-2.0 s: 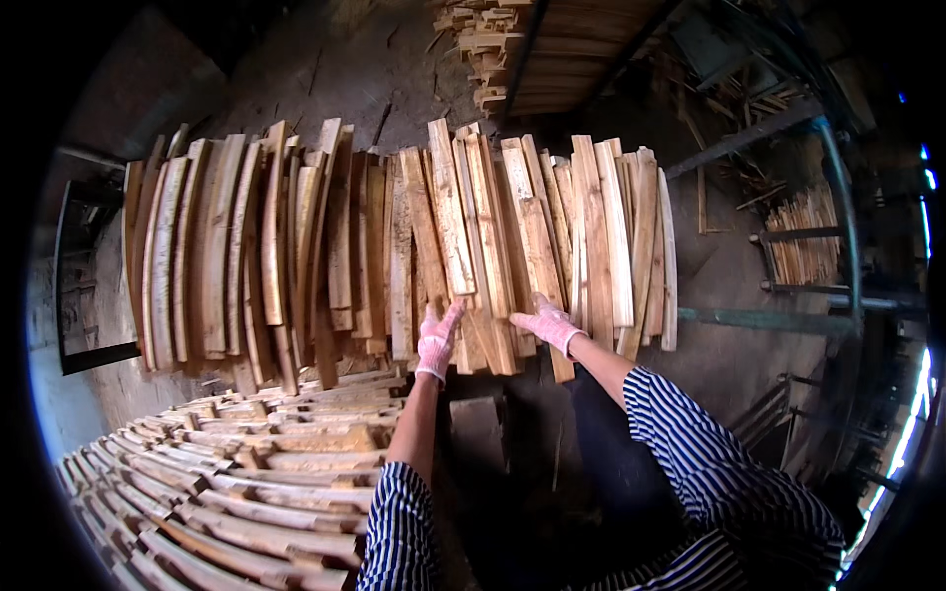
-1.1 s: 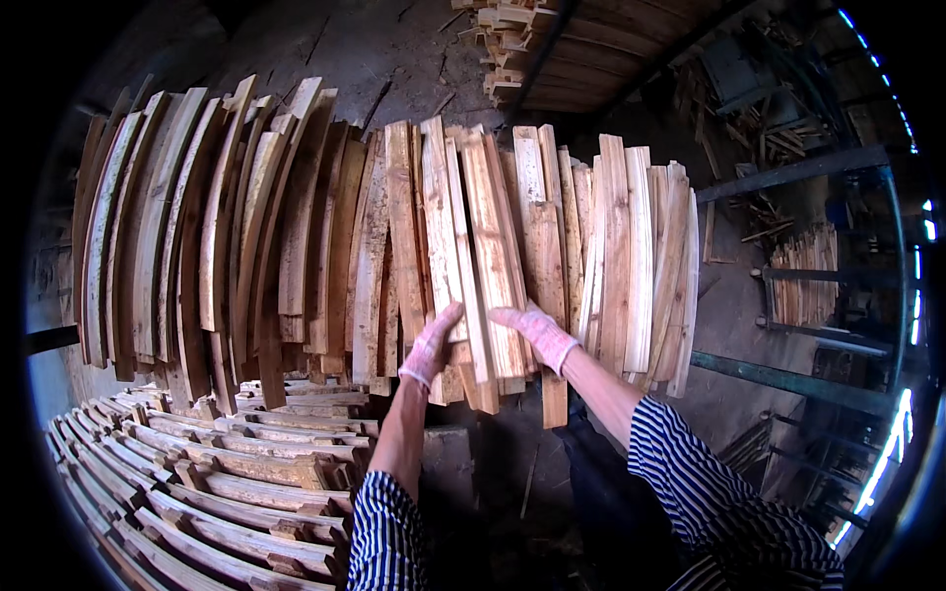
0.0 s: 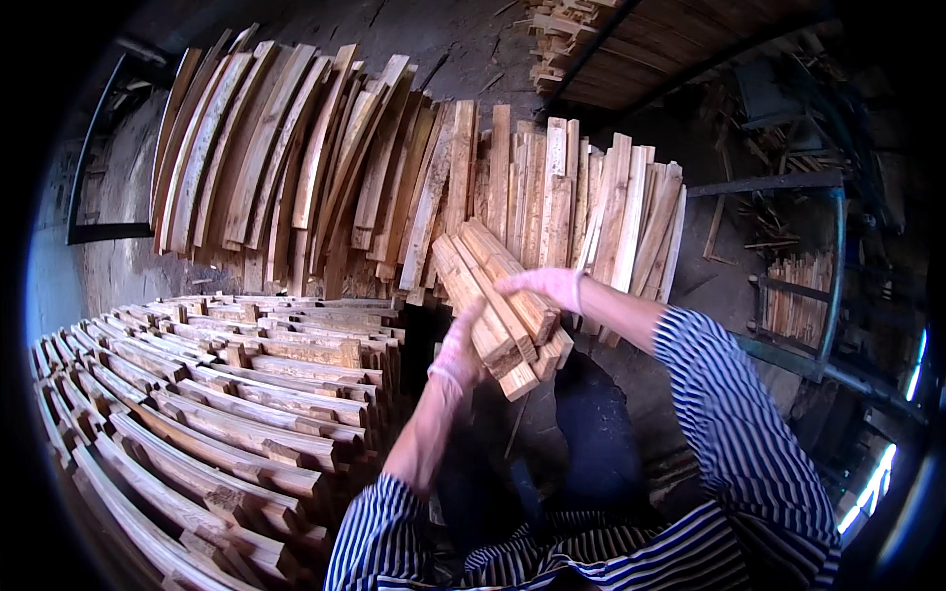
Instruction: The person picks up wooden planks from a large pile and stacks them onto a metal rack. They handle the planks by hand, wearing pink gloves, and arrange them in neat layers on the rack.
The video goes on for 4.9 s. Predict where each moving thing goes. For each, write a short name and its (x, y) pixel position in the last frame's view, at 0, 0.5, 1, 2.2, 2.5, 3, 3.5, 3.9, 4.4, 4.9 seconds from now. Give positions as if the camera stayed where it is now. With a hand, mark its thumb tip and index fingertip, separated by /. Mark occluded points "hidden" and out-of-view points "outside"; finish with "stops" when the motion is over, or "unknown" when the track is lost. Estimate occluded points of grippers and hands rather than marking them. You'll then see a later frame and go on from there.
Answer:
bundle of wooden planks: (500, 303) (469, 371) hidden hidden hidden hidden hidden hidden hidden hidden
bundle of wooden planks: hidden hidden hidden (510, 208) (510, 208) (511, 226) (466, 214) (459, 207) (484, 200) (495, 245)
left hand: (480, 297)/(501, 299) (477, 395)/(465, 369) outside (477, 352)/(468, 346) (495, 276)/(477, 268) (519, 301)/(505, 286) (392, 288)/(408, 286) (437, 280)/(439, 281) (485, 242)/(494, 246) (491, 268)/(495, 268)
right hand: (498, 294)/(503, 297) (532, 419)/(513, 362) unknown

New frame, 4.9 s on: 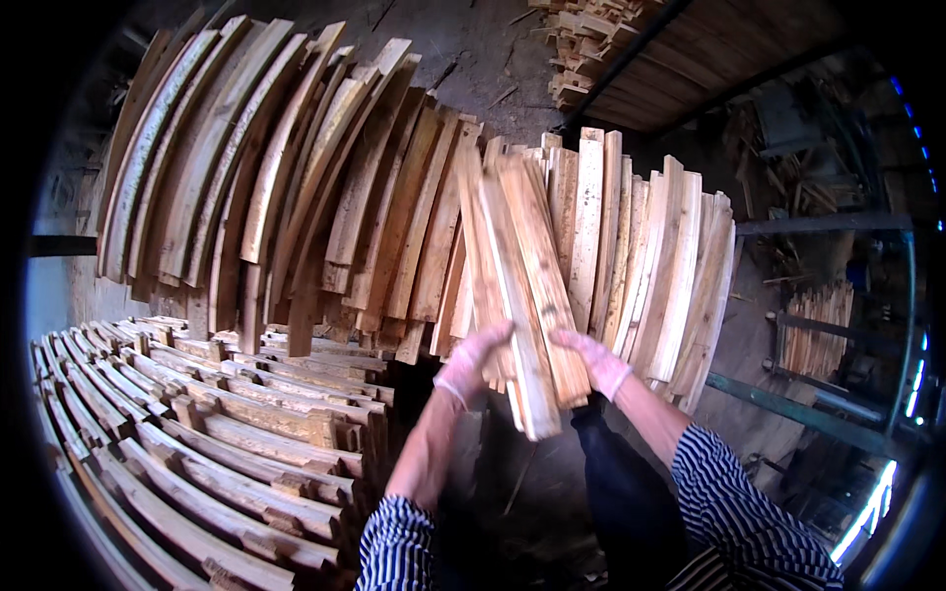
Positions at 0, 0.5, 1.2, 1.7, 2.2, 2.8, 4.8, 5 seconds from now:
bundle of wooden planks: (520, 295) (573, 444) (504, 496) hidden hidden hidden hidden hidden
left hand: (511, 326)/(513, 323) (552, 452)/(548, 434) (531, 549)/(512, 493) unknown
right hand: (549, 334)/(538, 330) (609, 441)/(589, 435) (604, 541)/(576, 440) unknown

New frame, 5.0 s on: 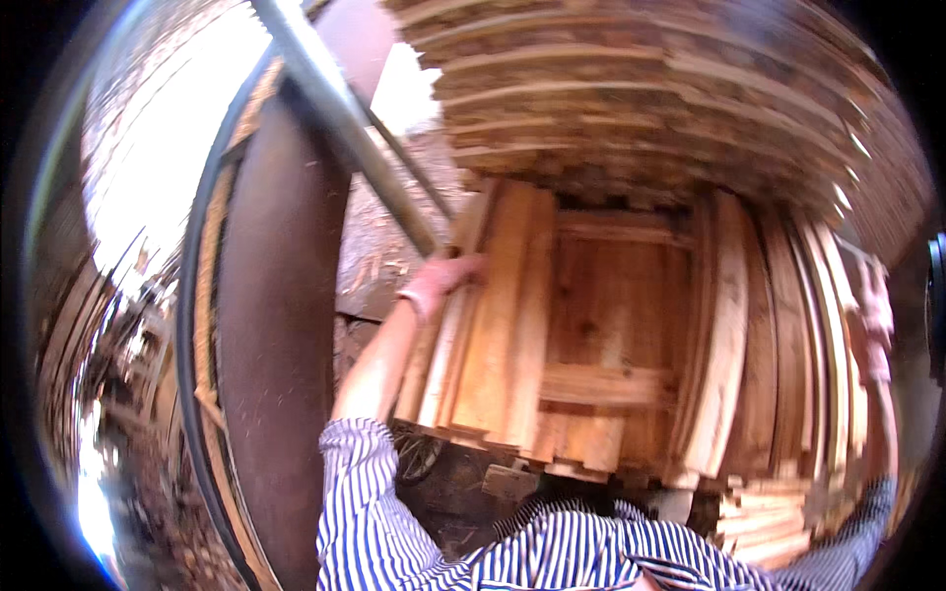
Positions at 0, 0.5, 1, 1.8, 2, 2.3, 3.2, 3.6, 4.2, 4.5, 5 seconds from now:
bundle of wooden planks: (825, 340) (756, 338) stops
pale wooden plank: (443, 303) (452, 299) (480, 298) (389, 298) (413, 307) (426, 304) (403, 305) (409, 306) (412, 291) (397, 295) (411, 297)
wooden plank: hidden hidden hidden hidden hidden (507, 328) (486, 322) (463, 325) (449, 306) (433, 307) (433, 307)
orange-brown wooden plank: hidden (536, 310) (596, 312) (559, 317) (513, 311) (592, 314) (562, 298) (562, 298) (562, 298) (542, 305) (453, 310)
left hand: (486, 261)/(483, 259) (472, 250)/(433, 250) (494, 261)/(477, 246) (446, 249)/(441, 246) (465, 253)/(450, 247) (471, 272)/(458, 261) (436, 278)/(416, 262) (449, 275)/(432, 269) (446, 261)/(452, 248) stops
right hand: (856, 300)/(864, 252) (588, 301)/(593, 255) (595, 289)/(583, 263) (540, 276)/(580, 245) (511, 283)/(554, 251) (587, 305)/(606, 256) (456, 305)/(496, 262) (446, 314)/(489, 268) (452, 276)/(487, 251) (571, 278)/(586, 245) (496, 258)/(509, 255)

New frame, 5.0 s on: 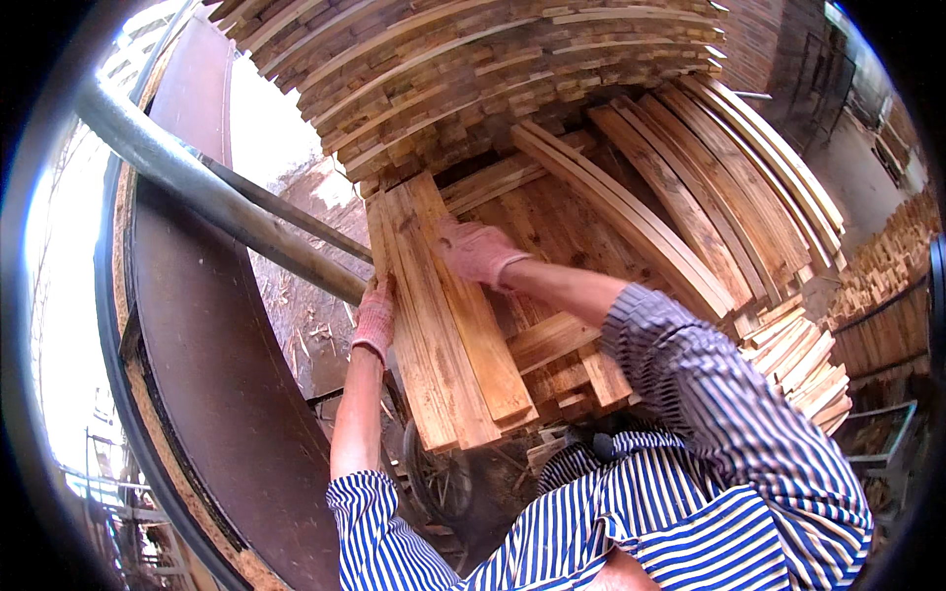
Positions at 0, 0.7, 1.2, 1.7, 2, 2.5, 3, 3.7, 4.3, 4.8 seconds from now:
wooden plank: (628, 214) (501, 293) stops
knotty wooden plank: (673, 207) (673, 207) (677, 198) (616, 241) (535, 266) (521, 277) (516, 287) stops
wooden plank: hidden hidden hidden hidden (687, 202) (687, 202) (677, 201) (666, 220) (560, 268) (560, 268)
wooden plank: hidden hidden hidden hidden hidden hidden (714, 188) (714, 188) (714, 188) (674, 229)
left hand: (387, 285)/(382, 273) (378, 274)/(385, 269) (379, 270)/(383, 268) (376, 279)/(377, 276) (379, 276)/(378, 273) (375, 280)/(377, 276) (369, 277)/(370, 273) (357, 285)/(362, 282) (367, 279)/(372, 276) (357, 286)/(361, 281)
right hand: (448, 246)/(454, 239) (459, 241)/(469, 210) (641, 174)/(643, 163) (591, 233)/(596, 185) (481, 236)/(500, 206) (499, 253)/(501, 224) (655, 189)/(659, 181) (630, 208)/(631, 173) (650, 178)/(647, 143) (652, 192)/(661, 170)

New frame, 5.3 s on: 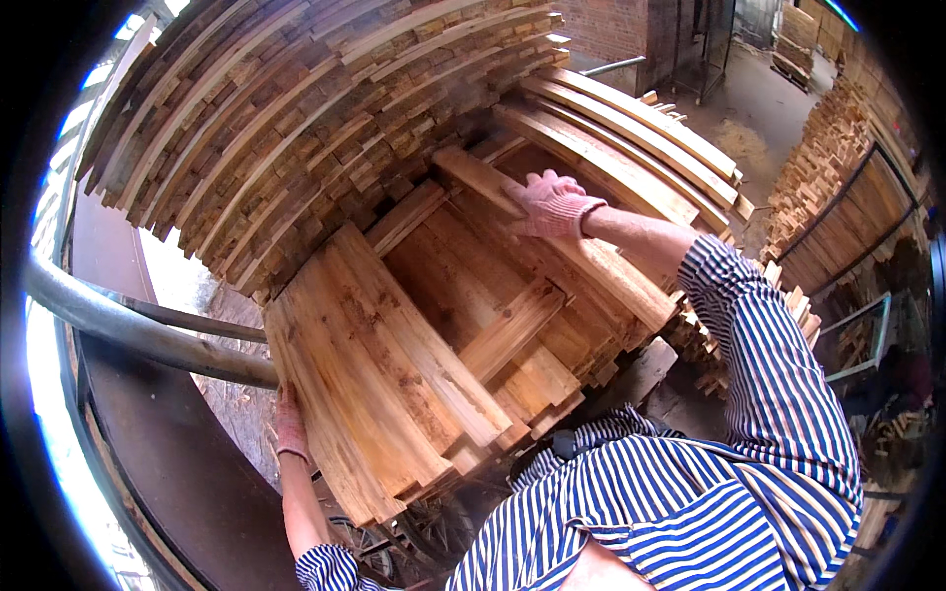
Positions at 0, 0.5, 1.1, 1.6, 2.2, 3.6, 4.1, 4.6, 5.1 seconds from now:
wooden plank: (554, 236) (510, 264) (454, 310) stops
wooden plank: hidden (599, 175) (612, 157) (536, 250) (476, 291) stops
wooden plank: hidden hidden hidden (610, 159) (610, 159) (610, 159) (507, 276) stops
wooden plank: hidden hidden hidden hidden hidden (629, 161) (629, 161) (628, 140) (610, 180)
left hand: (285, 380)/(292, 373) (292, 375)/(297, 370) (294, 371)/(300, 365) (286, 381)/(292, 376) (287, 375)/(293, 369) (289, 371)/(294, 366) (289, 381)/(292, 374) (272, 398)/(279, 388) (286, 384)/(292, 378)
right hand: (522, 222)/(517, 182) (469, 255)/(474, 213) (569, 140)/(581, 130) (496, 244)/(503, 204) (548, 158)/(550, 148) (448, 259)/(456, 230) (463, 244)/(481, 230) (595, 144)/(583, 121) (584, 152)/(587, 140)

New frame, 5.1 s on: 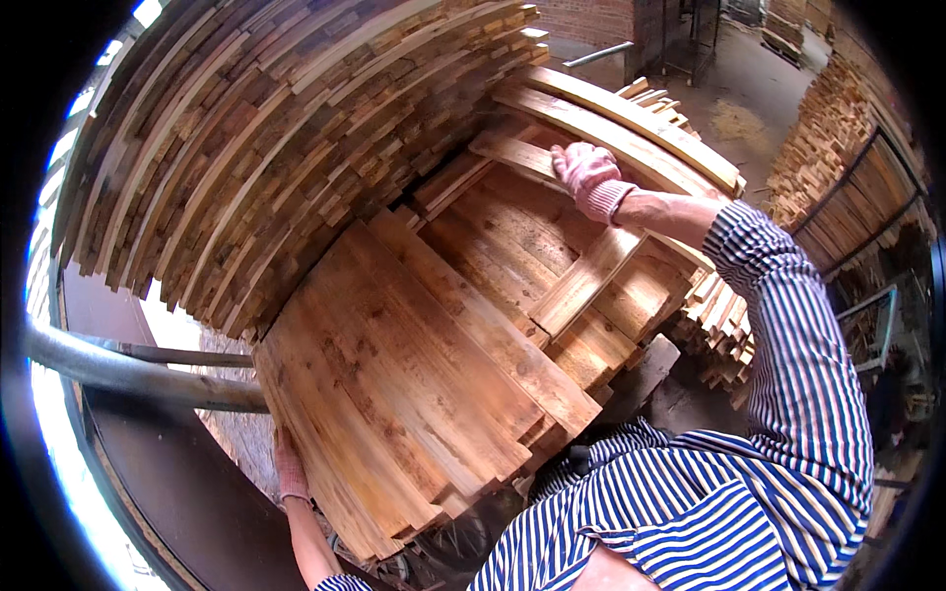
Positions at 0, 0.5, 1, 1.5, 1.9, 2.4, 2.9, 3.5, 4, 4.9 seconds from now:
wooden plank: (591, 199) (498, 286) (488, 322) (521, 297) stops
pale thick wooden plank: (613, 145) (613, 145) (613, 145) (613, 145) (614, 145) (628, 162) (614, 193) (454, 350) (449, 361) (443, 365)
narrow wooden plank: hidden hidden hidden (645, 125) (645, 125) (657, 126) (653, 135) (512, 274) stops
wooden plank: hidden (646, 122) (646, 122) (646, 122) (646, 122) (654, 126) (647, 136) (651, 135) (640, 132) (632, 144)
left hand: (285, 425)/(291, 417) (288, 418)/(290, 409) (287, 429)/(292, 418) (289, 433)/(295, 413) (296, 348)/(269, 336) (548, 159)/(546, 166) (580, 137)/(582, 152) (374, 300)/(394, 293) (378, 293)/(405, 298) (376, 296)/(404, 301)
right hand: (563, 165)/(566, 150) (442, 270)/(448, 240) (461, 307)/(448, 278) (573, 151)/(578, 128) (604, 140)/(600, 123) (620, 124)/(617, 111) (620, 134)/(608, 109) (460, 245)/(470, 214) (608, 130)/(601, 124) (590, 122)/(606, 121)

